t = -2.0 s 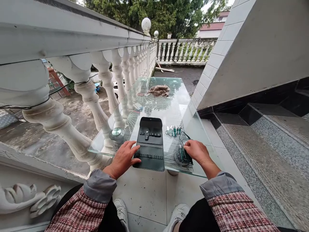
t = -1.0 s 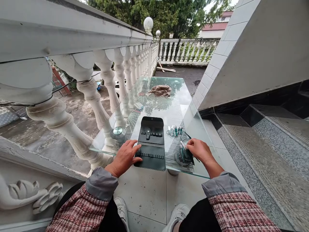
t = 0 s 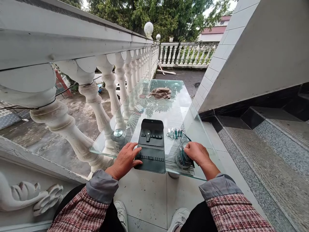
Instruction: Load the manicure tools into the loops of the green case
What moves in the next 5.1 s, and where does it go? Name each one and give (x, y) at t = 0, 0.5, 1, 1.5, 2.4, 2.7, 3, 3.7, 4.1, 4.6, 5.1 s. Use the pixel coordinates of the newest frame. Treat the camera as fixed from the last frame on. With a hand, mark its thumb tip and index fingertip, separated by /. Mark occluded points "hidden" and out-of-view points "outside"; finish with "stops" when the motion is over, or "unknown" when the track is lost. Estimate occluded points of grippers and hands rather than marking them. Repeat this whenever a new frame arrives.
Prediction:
green-handled flat metal nail file: hidden (192, 146) (162, 145) (146, 147) (143, 150) (142, 150) (142, 151) (142, 155) stops
right hand: (188, 150)/(187, 153) (187, 144)/(186, 140) (163, 143)/(164, 141) (146, 145)/(148, 139) (144, 143)/(144, 144) (143, 144)/(143, 145) (143, 144)/(143, 145) (142, 147)/(142, 143) (143, 149)/(141, 145) (143, 149)/(141, 148) (174, 136)/(177, 132)

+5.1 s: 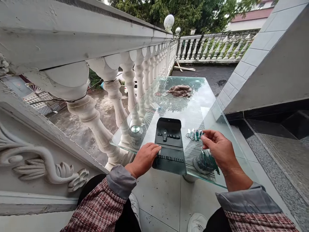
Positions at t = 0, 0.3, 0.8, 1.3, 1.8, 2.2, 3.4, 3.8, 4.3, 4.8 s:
green manicure tool with silver tip: hidden hidden hidden hidden hidden (215, 154) (216, 152) (183, 152) (161, 151) (161, 151)
left hand: (155, 155)/(162, 149) (157, 156)/(166, 153) (157, 155)/(166, 151) (158, 156)/(166, 151) (158, 156)/(166, 151) (159, 156)/(165, 151) (152, 151)/(158, 146) (154, 153)/(158, 150) (157, 163)/(157, 156) (160, 171)/(156, 156)
right hand: (199, 136)/(201, 133) (218, 148)/(217, 142) (221, 163)/(218, 157) (223, 162)/(219, 157) (227, 163)/(222, 158) (219, 160)/(213, 152) (216, 155)/(212, 149) (179, 149)/(181, 149) (162, 144)/(163, 146) (161, 146)/(162, 149)

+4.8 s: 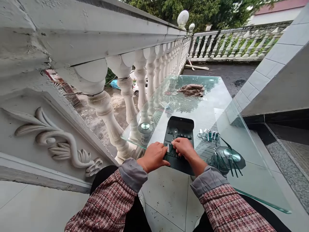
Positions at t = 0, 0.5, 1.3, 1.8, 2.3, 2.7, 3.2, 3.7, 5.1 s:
green manicure tool with silver blade: hidden hidden hidden hidden hidden hidden hidden (230, 158) (180, 148)
right hand: (171, 143)/(172, 146) (171, 147)/(172, 150) (172, 144)/(169, 144) (173, 145)/(169, 146) (239, 149)/(236, 149) (235, 161)/(234, 165) (236, 161)/(233, 165) (234, 162)/(229, 161) (180, 144)/(179, 138)

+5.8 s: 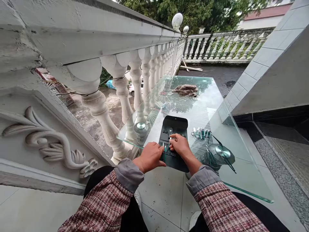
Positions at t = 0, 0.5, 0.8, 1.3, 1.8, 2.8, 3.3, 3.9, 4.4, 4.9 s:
slim green manicure tool: hidden hidden hidden hidden hidden (215, 156) (214, 153) (216, 145) (208, 146) (172, 145)
right hand: (170, 140)/(169, 137) (168, 142)/(166, 144) (168, 145)/(166, 145) (173, 143)/(170, 136) (227, 152)/(227, 153) (216, 159)/(214, 160) (219, 156)/(218, 158) (213, 148)/(211, 141) (203, 142)/(204, 144) (172, 141)/(175, 142)

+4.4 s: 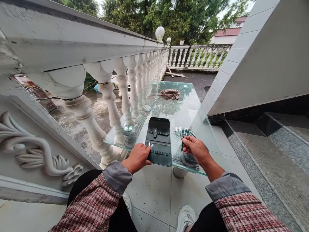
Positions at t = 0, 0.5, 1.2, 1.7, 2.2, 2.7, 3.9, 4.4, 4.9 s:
slim green manicure tool: (183, 142) (156, 145) stops
left hand: (150, 165)/(149, 152) (150, 166)/(148, 153) (150, 166)/(148, 152) (149, 166)/(148, 153) (149, 165)/(148, 152) (149, 166)/(148, 153) (151, 167)/(153, 149) (154, 163)/(158, 152) (153, 164)/(159, 151)
right hand: (180, 139)/(182, 141) (156, 141)/(158, 141) (154, 142)/(156, 144) (155, 143)/(157, 145) (155, 146)/(156, 149) (156, 142)/(155, 142) (185, 127)/(186, 124) (206, 150)/(204, 150) (192, 159)/(189, 159)

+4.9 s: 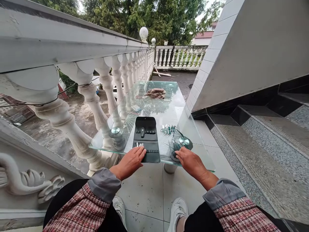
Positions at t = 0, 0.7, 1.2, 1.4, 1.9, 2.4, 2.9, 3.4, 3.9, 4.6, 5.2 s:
dark green manicure pick: (175, 153) (173, 157) (164, 165) (154, 163) (150, 161) (153, 145) (145, 144) (144, 146) (144, 148) (144, 145) (144, 145)
left hand: (142, 165)/(147, 151) (141, 166)/(147, 152) (152, 163)/(154, 160) (157, 163)/(153, 172) (152, 164)/(151, 171) (148, 165)/(150, 165) (145, 161)/(148, 160) (145, 164)/(148, 160) (145, 163)/(148, 161) (145, 159)/(147, 152) (148, 160)/(148, 153)
right hand: (178, 155)/(176, 156) (177, 163)/(175, 161) (171, 173)/(164, 169) (156, 181)/(148, 177) (149, 157)/(151, 158) (155, 136)/(157, 138) (146, 135)/(147, 136) (143, 139)/(144, 143) (144, 143)/(143, 146) (181, 130)/(182, 128) (183, 146)/(183, 149)

